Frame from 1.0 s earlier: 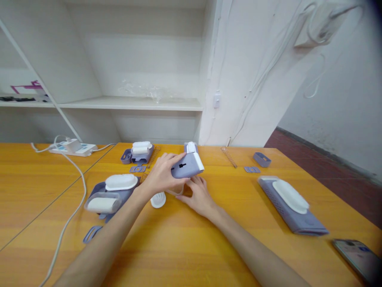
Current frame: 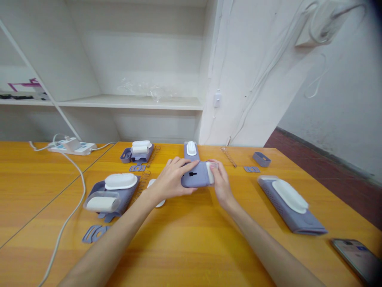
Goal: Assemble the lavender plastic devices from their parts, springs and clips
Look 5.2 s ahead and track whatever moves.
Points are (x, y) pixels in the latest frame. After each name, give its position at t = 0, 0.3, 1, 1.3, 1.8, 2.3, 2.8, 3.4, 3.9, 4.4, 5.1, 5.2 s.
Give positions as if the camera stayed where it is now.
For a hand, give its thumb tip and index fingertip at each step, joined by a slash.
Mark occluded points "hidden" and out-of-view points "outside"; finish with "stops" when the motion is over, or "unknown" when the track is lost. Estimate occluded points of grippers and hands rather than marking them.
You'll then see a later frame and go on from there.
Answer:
lavender plastic device body: (195, 175) (194, 179) (197, 186) (196, 191) (199, 194) (199, 199) (198, 199) (198, 199) (196, 199) (195, 201) (192, 197) (191, 193)
clear plastic roller cover: (212, 172) (210, 176) (209, 180) hidden hidden hidden hidden hidden hidden hidden (210, 191) (208, 187)
white oval brush: (157, 195) (157, 195) (157, 195) (160, 191) (166, 185) (196, 189) (198, 190) (195, 190) (195, 190) (192, 192) (190, 189) (188, 185)
left hand: (195, 189)/(200, 162) (194, 191)/(201, 165) (198, 199)/(200, 173) (182, 201)/(174, 181) (165, 190)/(166, 180) (196, 194)/(200, 177) (197, 195)/(201, 181) (193, 195)/(193, 176) (191, 210)/(185, 183) (192, 207)/(184, 184) (190, 204)/(182, 182) (187, 198)/(180, 178)
right hand: (213, 164)/(209, 162) (209, 167)/(205, 164) (203, 177)/(205, 175) (205, 180)/(207, 176) (210, 182)/(210, 178) (209, 183)/(209, 179) (214, 181)/(209, 181) (214, 182)/(209, 181) (213, 183)/(209, 184) (212, 180)/(209, 175) (224, 161)/(225, 161) (219, 162)/(223, 158)

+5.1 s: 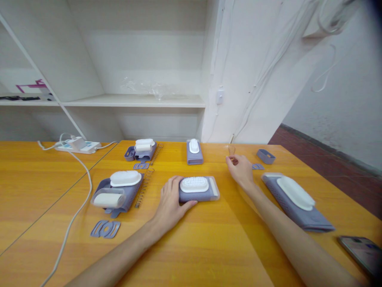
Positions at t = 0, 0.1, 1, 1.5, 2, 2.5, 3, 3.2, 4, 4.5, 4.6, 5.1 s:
lavender plastic device body: (196, 194) (195, 189) (190, 179) (195, 181) stops
clear plastic roller cover: (214, 188) (212, 184) (206, 174) (205, 173) (205, 173) hidden hidden hidden hidden hidden hidden hidden
white oval brush: (195, 185) (193, 181) (188, 171) (185, 170) (185, 170) (185, 170) (185, 170) (185, 170) (185, 170) hidden hidden hidden
metal coil spring: (231, 153) (233, 159) (215, 190) (233, 160) (217, 169) (224, 160) (216, 160) (216, 160) (226, 160) (223, 167) stops
flat lavender slotted plate: (257, 167) (257, 167) (231, 185) (218, 189) (217, 192) (206, 175) (194, 168) (194, 168) (200, 167) (198, 164) stops
left hand: (194, 201)/(186, 179) (191, 195)/(184, 175) (186, 184)/(178, 167) (196, 194)/(199, 181) (216, 204)/(211, 198) (205, 178)/(205, 174) (197, 162)/(195, 155) (198, 164)/(195, 155) (206, 171)/(201, 156) (203, 170)/(201, 153) (203, 170)/(201, 153) (204, 171)/(198, 156)
right hand: (228, 158)/(229, 158) (223, 159)/(226, 155) (218, 194)/(216, 188) (226, 156)/(226, 153) (210, 171)/(208, 168) (223, 154)/(214, 160) (203, 166)/(201, 166) (202, 169)/(198, 168) (208, 159)/(209, 161) (202, 165)/(202, 158) (202, 165)/(201, 158) (202, 170)/(201, 163)

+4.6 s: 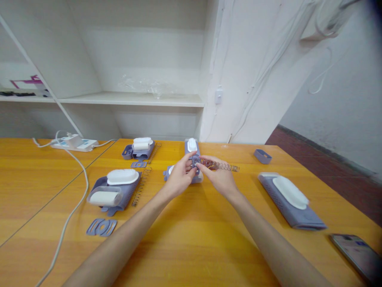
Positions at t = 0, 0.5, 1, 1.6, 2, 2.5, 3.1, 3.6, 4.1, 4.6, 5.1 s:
metal coil spring: (220, 166) (218, 167) (221, 168) (219, 163) (219, 168) (222, 168) (224, 166) (224, 164) (216, 161) (198, 149) (207, 161)
flat lavender slotted plate: (195, 163) (193, 163) (195, 164) (195, 162) (195, 163) (196, 162) (195, 161) (196, 163) (198, 171) (195, 168) (194, 174)
left hand: (200, 169)/(198, 152) (201, 170)/(196, 155) (204, 170)/(197, 156) (204, 169)/(199, 156) (202, 168)/(199, 154) (202, 167)/(198, 154) (203, 167)/(196, 150) (203, 168)/(199, 152) (201, 171)/(201, 158) (196, 168)/(196, 156) (197, 173)/(198, 162)
right hand: (199, 164)/(199, 157) (199, 169)/(198, 162) (200, 169)/(199, 163) (199, 164)/(202, 166) (201, 168)/(200, 166) (202, 167)/(199, 161) (200, 164)/(200, 161) (200, 164)/(200, 162) (198, 171)/(198, 165) (203, 164)/(203, 168) (196, 172)/(200, 177)

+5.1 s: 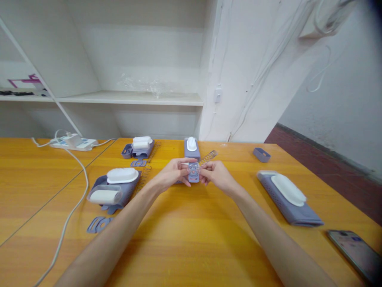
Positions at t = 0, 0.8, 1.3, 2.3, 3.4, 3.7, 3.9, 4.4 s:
metal coil spring: (206, 159) (192, 143) (190, 139) (208, 154) (223, 155) (230, 153) (227, 150) (223, 150)
flat lavender slotted plate: (193, 172) (191, 167) (192, 163) (195, 169) (229, 140) (241, 137) (240, 137) (238, 138)
lavender plastic end cap: (261, 155) (261, 155) (256, 151) (213, 178) (213, 178) (213, 178) (210, 183) (202, 171)
left hand: (196, 171)/(197, 161) (190, 166)/(192, 158) (189, 164)/(191, 159) (196, 169)/(194, 157) (219, 194)/(215, 180) (220, 197)/(213, 185) (215, 195)/(209, 187) (200, 179)/(201, 161)
right hand: (196, 170)/(199, 175) (224, 155)/(222, 153) (252, 154)/(257, 151) (218, 172)/(218, 162) (218, 156)/(217, 162) (226, 150)/(225, 151) (217, 160)/(218, 155) (210, 161)/(212, 160)

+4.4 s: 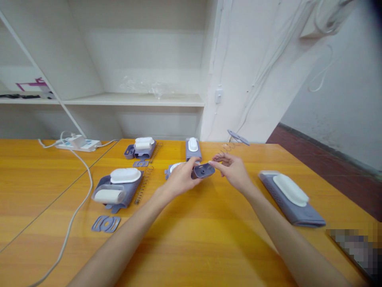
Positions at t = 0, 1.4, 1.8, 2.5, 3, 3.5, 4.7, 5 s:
lavender plastic device body: (172, 172) (172, 172) (184, 174) (213, 158) (214, 157) (209, 163) stops
white oval brush: (176, 167) (176, 167) (181, 168) (216, 156) (217, 156) (211, 160) stops
metal coil spring: (224, 150) (211, 145) (184, 129) (175, 142) (175, 143) (174, 146) (171, 137) (173, 146)
flat lavender slotted plate: (239, 138) (228, 134) (196, 115) (192, 141) (193, 141) (192, 149) (187, 137) (189, 149)
lavender plastic end cap: (204, 171) (194, 158) (172, 147) (157, 145) stops
left hand: (202, 179)/(203, 161) (194, 164)/(191, 150) (165, 141)/(170, 139) (153, 137)/(157, 140) (154, 136)/(157, 133) (152, 135)/(156, 132) (148, 134)/(152, 137) (150, 135)/(153, 139)
right hand: (211, 161)/(214, 161) (211, 160)/(211, 153) (192, 188)/(197, 160) (221, 170)/(226, 148) (221, 171)/(225, 150) (218, 175)/(220, 155) stops

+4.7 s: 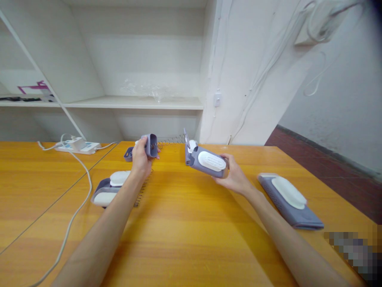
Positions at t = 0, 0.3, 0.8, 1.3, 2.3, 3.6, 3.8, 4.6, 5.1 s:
lavender plastic device body: (208, 163) (208, 163) (206, 164) (205, 164) (207, 163) (200, 166) (200, 168) (203, 175) (223, 151)
white oval brush: (212, 161) (211, 162) (209, 161) (207, 163) (209, 160) (200, 165) (200, 167) (207, 169) (229, 145)
metal coil spring: (171, 140) (172, 149) (174, 152) (176, 151) (180, 156) hidden hidden hidden hidden
flat lavender slotted plate: (186, 140) (188, 152) (189, 161) hidden hidden hidden hidden hidden hidden
lavender plastic end cap: (152, 146) (154, 147) (156, 148) (159, 147) (169, 153) (180, 158) (180, 159) (192, 184) (225, 166)
left hand: (148, 137)/(152, 140) (150, 138)/(153, 141) (154, 139)/(156, 140) (160, 138)/(158, 138) (172, 145)/(171, 144) (185, 153)/(183, 148) (184, 151)/(186, 151) (199, 174)/(187, 173) (212, 199)/(208, 179)
right hand: (215, 177)/(220, 156) (215, 177)/(219, 156) (214, 177)/(217, 156) (214, 176)/(216, 158) (217, 175)/(219, 156) (213, 180)/(208, 155) (212, 180)/(206, 156) (217, 160)/(211, 155) (217, 152)/(235, 137)

